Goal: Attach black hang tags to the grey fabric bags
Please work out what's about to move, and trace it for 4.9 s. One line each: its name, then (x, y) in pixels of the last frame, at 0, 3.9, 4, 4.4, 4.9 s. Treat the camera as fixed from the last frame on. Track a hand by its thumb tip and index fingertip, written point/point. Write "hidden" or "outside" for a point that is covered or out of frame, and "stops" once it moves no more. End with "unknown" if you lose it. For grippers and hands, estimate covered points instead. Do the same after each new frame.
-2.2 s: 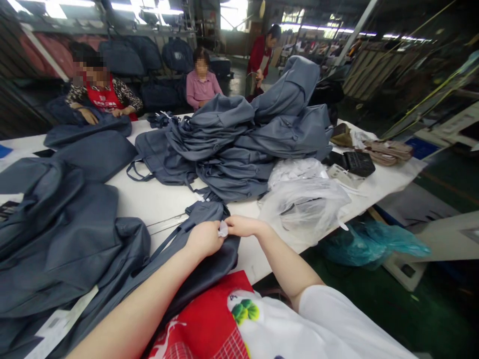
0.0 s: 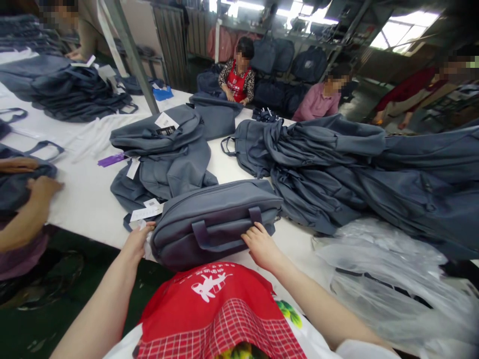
grey fabric bag: (216, 223) (215, 211) stops
black and white hang tag: hidden (385, 272) (372, 265) (284, 245) (244, 254)
right hand: (249, 248)/(242, 242) (443, 267)/(424, 276) (447, 260)/(436, 278) (319, 215)/(322, 236) (253, 262)/(259, 241)

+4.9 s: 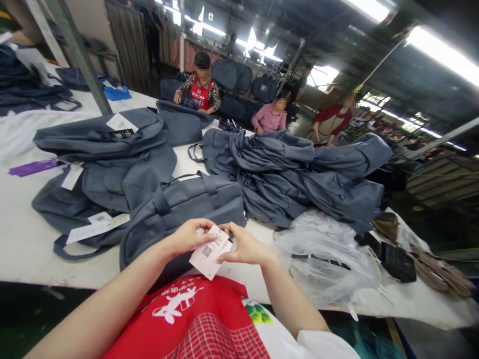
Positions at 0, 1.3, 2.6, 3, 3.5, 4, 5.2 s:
grey fabric bag: (180, 214) (180, 214) (180, 214) (180, 214) (187, 226) (192, 222) (187, 223)
black and white hang tag: (211, 251) (210, 233) (194, 260) (158, 265) (140, 240) (166, 237) (164, 229)
small white cloth: hidden (196, 237) (184, 244) (176, 235) (167, 225) (160, 217) hidden
left hand: (217, 238)/(217, 233) (205, 234)/(204, 220) (199, 250)/(197, 236) (157, 237)/(163, 246) (140, 214)/(144, 218) (169, 213)/(172, 207) (161, 204)/(157, 215)
right hand: (220, 257)/(226, 236) (216, 237)/(224, 241) (222, 209)/(219, 216) (177, 210)/(176, 218) (167, 204)/(161, 207) (169, 202)/(155, 201) (185, 196)/(176, 196)

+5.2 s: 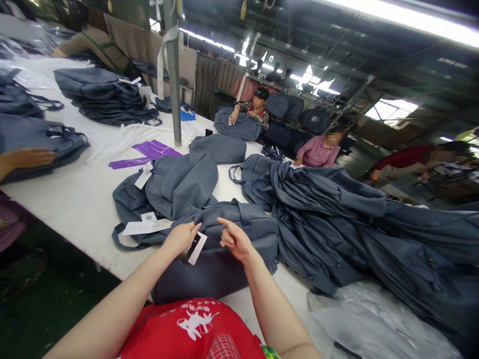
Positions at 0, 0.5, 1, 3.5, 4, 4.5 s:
grey fabric bag: (217, 249) (219, 247) (219, 249) (196, 147) stops
grey fabric bag: (333, 190) (333, 190) (333, 190) (332, 184) (326, 186) (362, 202)
black and white hang tag: (195, 247) (204, 242) (205, 249) (212, 148) stops
right hand: (227, 227)/(218, 223) (185, 291)/(183, 261) (206, 253)/(205, 247) (328, 201)/(333, 191) (320, 205)/(321, 205) outside

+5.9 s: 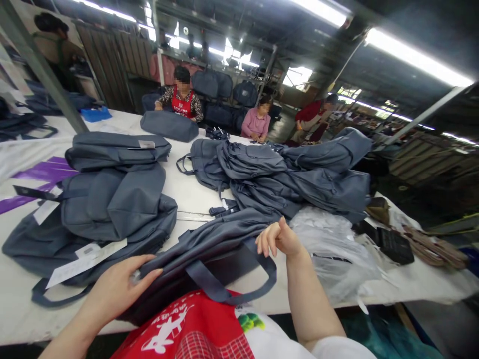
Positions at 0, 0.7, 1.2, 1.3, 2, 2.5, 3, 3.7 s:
grey fabric bag: (206, 261) (183, 252) (196, 253) (196, 257) (188, 255) (178, 255) stops
small white cloth: (135, 276) hidden hidden hidden hidden hidden (131, 273) (176, 215)
left hand: (158, 271)/(153, 259) (136, 249)/(127, 248) (221, 218)/(214, 225) (230, 220)/(218, 231) (211, 221)/(213, 216) (98, 276)/(91, 263) (128, 263)/(135, 243) (143, 245)/(133, 228)
right hand: (279, 217)/(274, 254) (237, 229)/(232, 226) (232, 234)/(227, 230) (233, 234)/(229, 231) (232, 230)/(227, 227) (222, 225)/(221, 223) (172, 267)/(169, 251) (195, 223)/(190, 217)

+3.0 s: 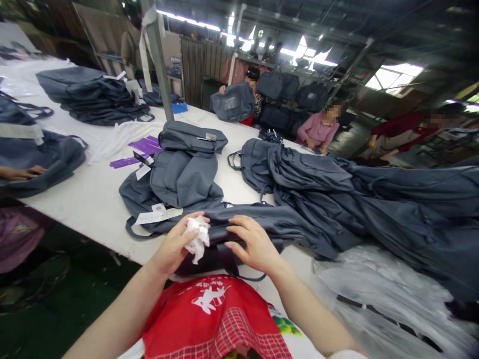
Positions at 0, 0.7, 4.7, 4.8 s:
small white cloth: (198, 236) (236, 203) hidden hidden
left hand: (199, 228)/(201, 215) (203, 219)/(197, 203) (170, 254)/(173, 221) (159, 254)/(167, 225)
right hand: (227, 246)/(225, 231) (251, 215)/(247, 208) (185, 243)/(188, 245) (185, 260)/(191, 253)

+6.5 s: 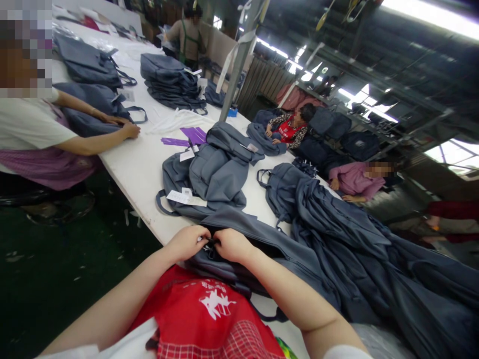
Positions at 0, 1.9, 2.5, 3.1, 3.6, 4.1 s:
grey fabric bag: (258, 254) (258, 259) (257, 261) (262, 267) (280, 279) (268, 277)
small white cloth: (200, 239) (189, 236) hidden hidden hidden hidden
left hand: (206, 240)/(211, 240) (195, 234)/(196, 235) (226, 226)/(229, 223) (233, 229)/(234, 227) (303, 273)/(297, 263) (301, 288)/(295, 282)

